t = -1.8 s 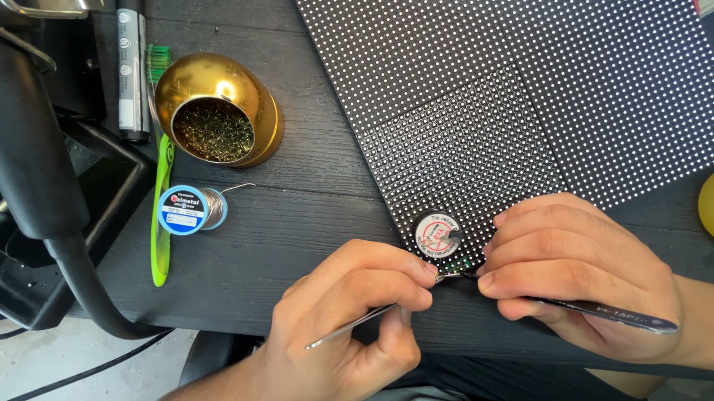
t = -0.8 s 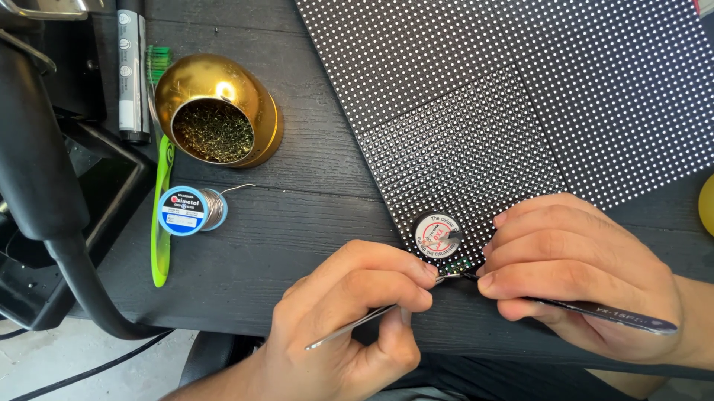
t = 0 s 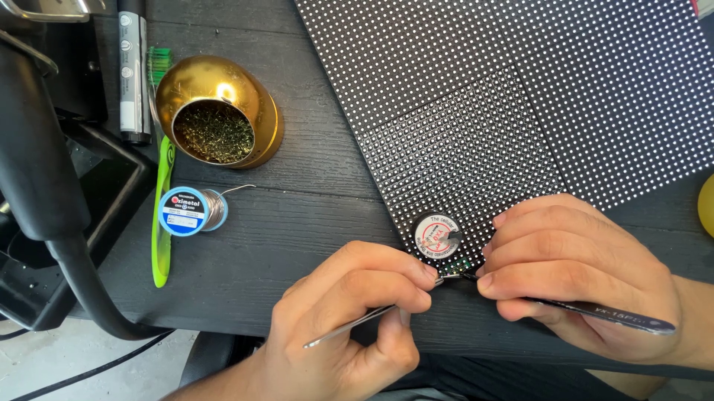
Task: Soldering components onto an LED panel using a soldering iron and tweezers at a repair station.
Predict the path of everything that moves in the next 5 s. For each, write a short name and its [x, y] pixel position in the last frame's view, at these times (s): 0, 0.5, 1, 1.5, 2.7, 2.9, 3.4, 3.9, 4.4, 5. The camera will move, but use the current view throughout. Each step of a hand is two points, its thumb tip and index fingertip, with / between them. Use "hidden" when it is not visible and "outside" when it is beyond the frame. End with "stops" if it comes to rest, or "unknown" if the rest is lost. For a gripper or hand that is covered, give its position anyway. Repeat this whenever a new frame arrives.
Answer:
silver perforated tweezers: [373, 313] [350, 304] [347, 312] [362, 323] [414, 298] [405, 309] [379, 323] [378, 378] [378, 363] [395, 371]
black tweezers: [573, 306] [584, 310] [652, 301] hidden [496, 331] [486, 325] stops
small wire spool with white and red label: [437, 236] [437, 236] [437, 236] [437, 236] [437, 236] [437, 236] [462, 223] [480, 290] [486, 296] [492, 321]
left hand: [394, 296]/[420, 302] [382, 295]/[390, 299] [389, 309]/[381, 282] [407, 316]/[405, 285] [440, 329]/[445, 289] [441, 302]/[438, 279] [413, 307]/[438, 285] [480, 374]/[439, 350] [460, 340]/[441, 346] [433, 336]/[448, 371]
right hand: [511, 313]/[489, 289] [526, 319]/[502, 290] [630, 315]/[588, 315] [520, 399]/[544, 365] [486, 354]/[560, 326] [503, 336]/[531, 299] [478, 247]/[468, 236] [485, 312]/[490, 292] [483, 319]/[487, 296] [510, 346]/[491, 328]

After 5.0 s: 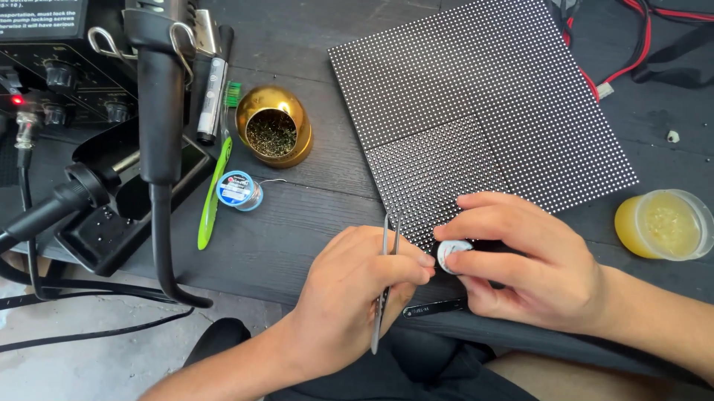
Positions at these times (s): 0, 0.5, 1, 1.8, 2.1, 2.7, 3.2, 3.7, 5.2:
silver perforated tweezers: [385, 284] [388, 290] [380, 283] [394, 281] [393, 289] [363, 284] [369, 263] [374, 254] [391, 261]
small wire spool with white and red label: [453, 256] [452, 270] [454, 255] [456, 265] [454, 262] [460, 238] [450, 232] stops
left hand: [412, 266]/[420, 277] [421, 278]/[425, 287] [416, 275]/[418, 282] [430, 273]/[429, 278] [420, 276]/[421, 289] [410, 283]/[401, 272] [409, 270]/[406, 258] [404, 264]/[407, 252] [429, 269]/[426, 249]
right hand: [465, 278]/[452, 262] [448, 297]/[444, 274] [456, 274]/[451, 262] [451, 295]/[457, 265] [449, 294]/[455, 264] [455, 262]/[458, 238] [455, 254]/[446, 230] [464, 245]/[447, 226] [456, 269]/[478, 247]

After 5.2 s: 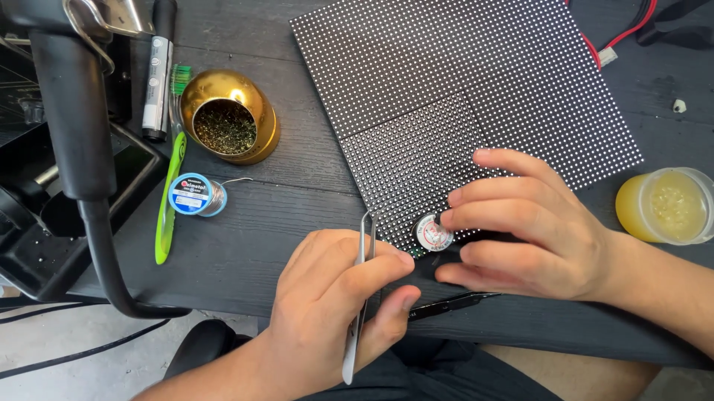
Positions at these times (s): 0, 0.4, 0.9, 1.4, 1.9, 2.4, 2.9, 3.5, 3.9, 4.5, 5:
silver perforated tweezers: [360, 296] [367, 299] [354, 305] [352, 264] [303, 207] [298, 211] stops
blue solder wire spool: [197, 195] [197, 195] [197, 195] [197, 195] [197, 195] [190, 197] outside outside outside [453, 391] outside
left hand: [410, 288]/[406, 265] [408, 272]/[407, 277] [380, 296]/[360, 272] [366, 279]/[372, 249] [329, 271]/[304, 236] [185, 260]/[200, 211] outside outside outside outside outside
right hand: [443, 278]/[467, 255] [446, 254]/[439, 235] [458, 256]/[437, 241] [488, 272]/[467, 259] outside/[473, 351] outside outside outside outside outside outside

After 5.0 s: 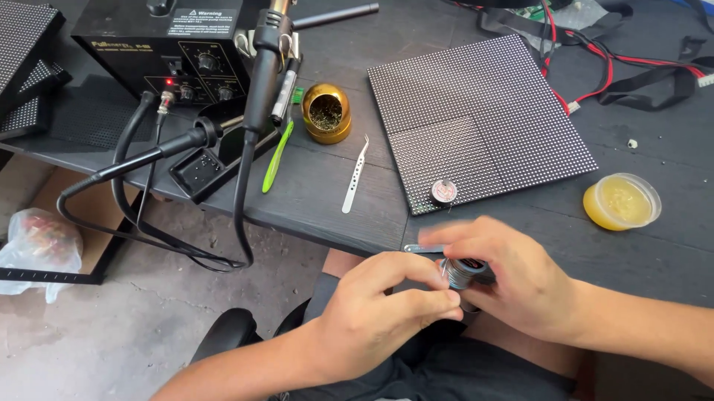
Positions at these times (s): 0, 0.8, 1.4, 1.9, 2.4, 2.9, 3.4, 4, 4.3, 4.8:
blue solder wire spool: [462, 271] [451, 247] [457, 261] [462, 273] [466, 275] [476, 240] [483, 227] [488, 226] [482, 218] [477, 200]
black soldering iron: [171, 147] [171, 147] [171, 147] [171, 147] [171, 147] [171, 147] [83, 177] [309, 197] [330, 176] [365, 181]
left hand: [456, 310]/[454, 300] [434, 253]/[423, 242] [423, 248]/[400, 260] [424, 253]/[424, 249] [432, 259]/[429, 264] [126, 190]/[143, 191] [36, 194]/[57, 171] [330, 158]/[327, 153] [362, 136]/[359, 127] [376, 136]/[380, 128]
right hand: [443, 285]/[453, 257] [447, 268]/[435, 228] [442, 270]/[461, 241] [439, 280]/[467, 255] [444, 288]/[472, 256] [452, 259]/[484, 222] [460, 242]/[490, 206] [474, 240]/[483, 206] [475, 229]/[480, 206] [473, 220]/[475, 208]

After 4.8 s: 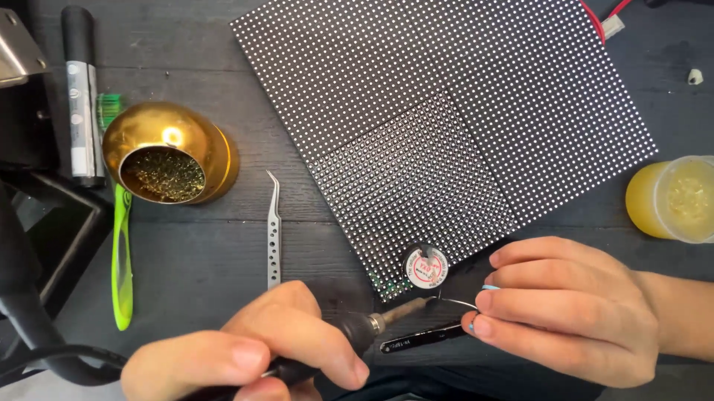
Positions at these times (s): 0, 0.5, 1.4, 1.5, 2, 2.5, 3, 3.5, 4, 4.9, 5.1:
blue solder wire spool: [486, 307] [481, 303] [482, 302] [482, 302] [482, 301] [481, 301] [481, 301] [479, 300] stops
black soldering iron: [273, 373] [290, 365] [295, 354] [295, 353] [294, 358] [288, 362] [286, 362] stops
left hand: [251, 374]/[252, 357] [256, 361]/[273, 332] [270, 373]/[253, 337] [275, 374]/[252, 327] [263, 366]/[260, 332] [271, 371]/[267, 335] [260, 370]/[254, 342] [265, 369]/[256, 337] [258, 367]/[252, 338] [256, 369]/[250, 340] [252, 372]/[249, 340]
right hand: [480, 325]/[484, 322] [477, 321]/[478, 314] [470, 317]/[479, 313] [470, 316]/[479, 313] [478, 319]/[480, 313] [481, 324]/[477, 313] [481, 323]/[478, 313] [481, 324]/[477, 313] [483, 326]/[478, 314] [486, 321]/[473, 306] [484, 320]/[475, 307]

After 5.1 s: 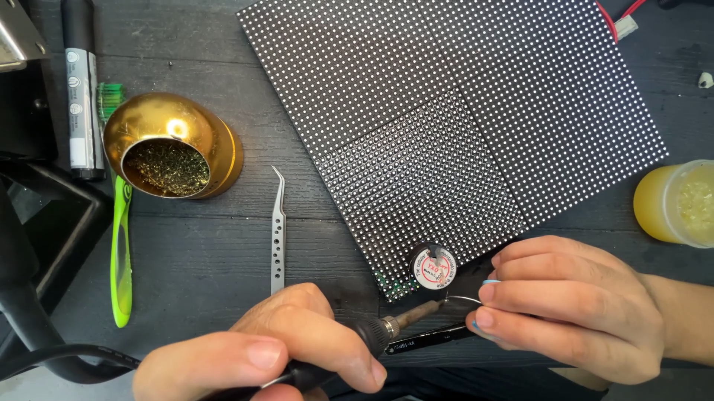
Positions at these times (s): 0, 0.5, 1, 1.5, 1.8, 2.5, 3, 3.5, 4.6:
black tweezers: [448, 334] [448, 334] [448, 334] [448, 334] [497, 364] [629, 319] [599, 307] [579, 275] [555, 267]
blue solder wire spool: [489, 303] [522, 325] [522, 273] [554, 264] stops
black soldering iron: [296, 375] outside outside outside outside outside outside [230, 400] [246, 394]
left hand: [268, 386]/[266, 354] outside/[260, 378] outside/[246, 399] outside/[241, 395] outside/[234, 391] outside/[236, 371] outside/[238, 371] [253, 391]/[252, 359] [258, 382]/[254, 354]
right hand: [496, 327]/[488, 314] [494, 334]/[507, 296] [525, 300]/[539, 283] [473, 366]/[457, 327] [525, 384]/[502, 349] [613, 338]/[528, 285] [574, 338]/[514, 296] [535, 299]/[522, 274] [511, 287]/[509, 270]

